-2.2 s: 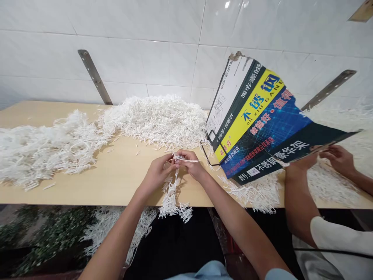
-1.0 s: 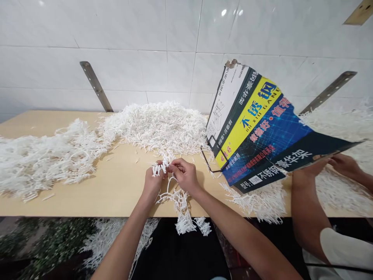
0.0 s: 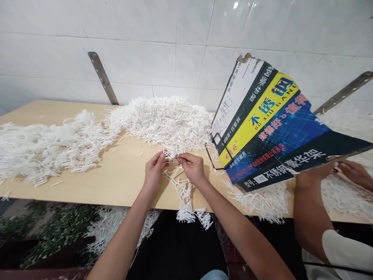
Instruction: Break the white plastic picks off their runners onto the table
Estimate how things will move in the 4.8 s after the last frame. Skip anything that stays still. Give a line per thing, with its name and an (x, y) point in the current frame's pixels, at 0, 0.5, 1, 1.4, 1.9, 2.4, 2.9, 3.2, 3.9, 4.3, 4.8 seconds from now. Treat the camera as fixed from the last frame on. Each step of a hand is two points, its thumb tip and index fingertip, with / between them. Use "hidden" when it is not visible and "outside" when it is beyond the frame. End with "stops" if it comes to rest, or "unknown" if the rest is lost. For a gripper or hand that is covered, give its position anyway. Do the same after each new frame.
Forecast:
white branched plastic runner with picks: (184, 191) (185, 191) (184, 196) (184, 198) (188, 199) (181, 195) stops
left hand: (165, 154)/(167, 152) (172, 161)/(172, 162) (178, 166)/(179, 168) (179, 167)/(178, 175) (173, 173)/(167, 181) (176, 160)/(177, 157) (180, 164)/(179, 165) (173, 160)/(177, 162) (173, 159)/(172, 163) (176, 158)/(179, 165) (177, 162)/(178, 164)
right hand: (178, 158)/(175, 158) (188, 148)/(186, 156) (176, 165)/(176, 164) (176, 169)/(184, 174) (184, 176)/(188, 180) (177, 159)/(181, 164) (180, 155)/(180, 161) (176, 166)/(178, 166) (180, 170)/(183, 174) (178, 159)/(178, 160) (175, 161)/(176, 161)

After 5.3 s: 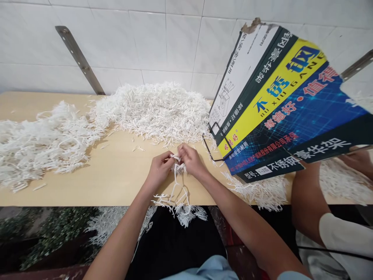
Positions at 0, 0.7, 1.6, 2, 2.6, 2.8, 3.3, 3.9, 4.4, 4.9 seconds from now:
white branched plastic runner with picks: (179, 192) (180, 189) (178, 194) (178, 193) (177, 191) (177, 190) (178, 189) (167, 190) (165, 192) (170, 196)
left hand: (175, 158)/(174, 165) (177, 154)/(172, 166) (177, 162)/(172, 172) (178, 162)/(176, 171) (175, 156)/(179, 156) (173, 155)/(176, 155) (174, 157)/(168, 154) (171, 155)/(168, 155) (170, 156)/(167, 161) (175, 158)/(172, 164)
right hand: (181, 147)/(181, 151) (175, 151)/(174, 154) (178, 148)/(176, 142) (176, 151)/(178, 160) (183, 145)/(176, 143) (182, 148)/(175, 151) (179, 150)/(179, 145) (171, 153)/(171, 153) (182, 145)/(180, 142) (189, 144)/(186, 150)

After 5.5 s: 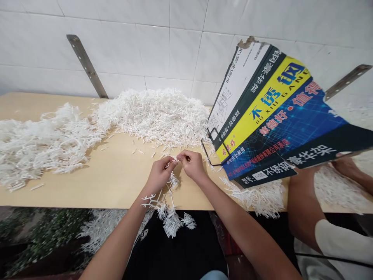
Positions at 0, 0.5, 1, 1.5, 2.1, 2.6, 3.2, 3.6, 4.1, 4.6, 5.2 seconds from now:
left hand: (177, 161)/(175, 168) (174, 161)/(174, 166) (176, 164)/(175, 170) (174, 162)/(174, 167) (172, 158)/(169, 156) (170, 158)/(170, 156) (178, 165)/(176, 168) (175, 163)/(174, 163) (177, 163)/(174, 172) (175, 161)/(171, 169) (177, 165)/(175, 172)
right hand: (178, 156)/(177, 160) (177, 151)/(172, 149) (180, 152)/(179, 157) (174, 156)/(175, 164) (182, 148)/(177, 146) (174, 156)/(173, 157) (189, 146)/(188, 151) (176, 155)/(172, 154) (182, 150)/(182, 160) (179, 152)/(175, 150) (177, 154)/(172, 154)

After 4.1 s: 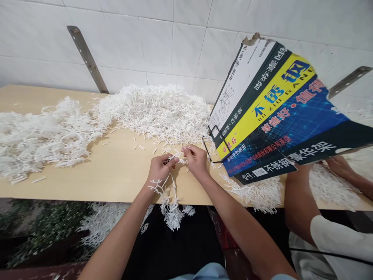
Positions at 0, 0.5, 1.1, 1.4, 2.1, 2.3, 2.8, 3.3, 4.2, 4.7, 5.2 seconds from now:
white branched plastic runner with picks: (170, 191) (170, 192) (169, 194) (171, 193) (169, 195) (168, 192) (168, 190) (172, 191) (143, 192) (146, 192) (174, 191)
left hand: (179, 158)/(175, 167) (177, 157)/(173, 165) (178, 161)/(176, 167) (179, 160)/(178, 166) (179, 163)/(177, 169) (176, 156)/(173, 165) (175, 156)/(173, 146) (179, 158)/(179, 160) (147, 154)/(148, 162) (140, 149)/(147, 149) (178, 159)/(175, 160)
right hand: (184, 146)/(184, 156) (181, 148)/(177, 146) (178, 150)/(174, 150) (183, 149)/(183, 155) (189, 142)/(187, 149) (192, 140)/(190, 137) (179, 151)/(178, 153) (179, 152)/(179, 156) (179, 157)/(178, 163) (172, 169)/(168, 173) (180, 148)/(175, 149)

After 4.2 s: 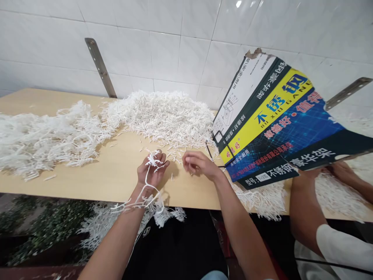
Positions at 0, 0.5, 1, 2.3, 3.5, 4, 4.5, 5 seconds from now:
white branched plastic runner with picks: (150, 193) (152, 193) (179, 194) (178, 193) (204, 209) (196, 240) (189, 246) (190, 220)
left hand: (155, 156)/(155, 164) (148, 151)/(154, 151) (183, 162)/(180, 163) (179, 158)/(180, 164) (189, 237)/(196, 231) (166, 240)/(167, 244) (160, 236)/(179, 229) (160, 196)/(163, 193)
right hand: (184, 160)/(183, 166) (178, 172)/(173, 175) (185, 151)/(180, 152) (179, 157)/(177, 159) (215, 191)/(214, 202) (243, 252)/(233, 252) (199, 233)/(188, 215) (192, 207)/(187, 223)

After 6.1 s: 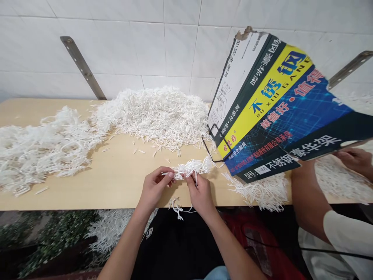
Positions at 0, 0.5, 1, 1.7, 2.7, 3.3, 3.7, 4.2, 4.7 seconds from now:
white branched plastic runner with picks: (186, 183) (189, 187) (192, 187) (198, 184) (187, 191) (181, 196) (176, 206) (183, 201) (186, 206)
left hand: (174, 172)/(174, 173) (178, 178)/(179, 177) (181, 180)/(183, 180) (173, 174)/(175, 175) (174, 169)/(174, 171) (174, 185)/(179, 175) (180, 186)/(174, 171) (180, 178)/(181, 179) (180, 181)/(174, 190)
right hand: (186, 174)/(186, 182) (181, 178)/(179, 177) (185, 174)/(184, 178) (194, 168)/(195, 171) (184, 176)/(183, 190) (191, 184)/(195, 165) (185, 187)/(177, 177) (179, 174)/(182, 181) (181, 178)/(188, 186)

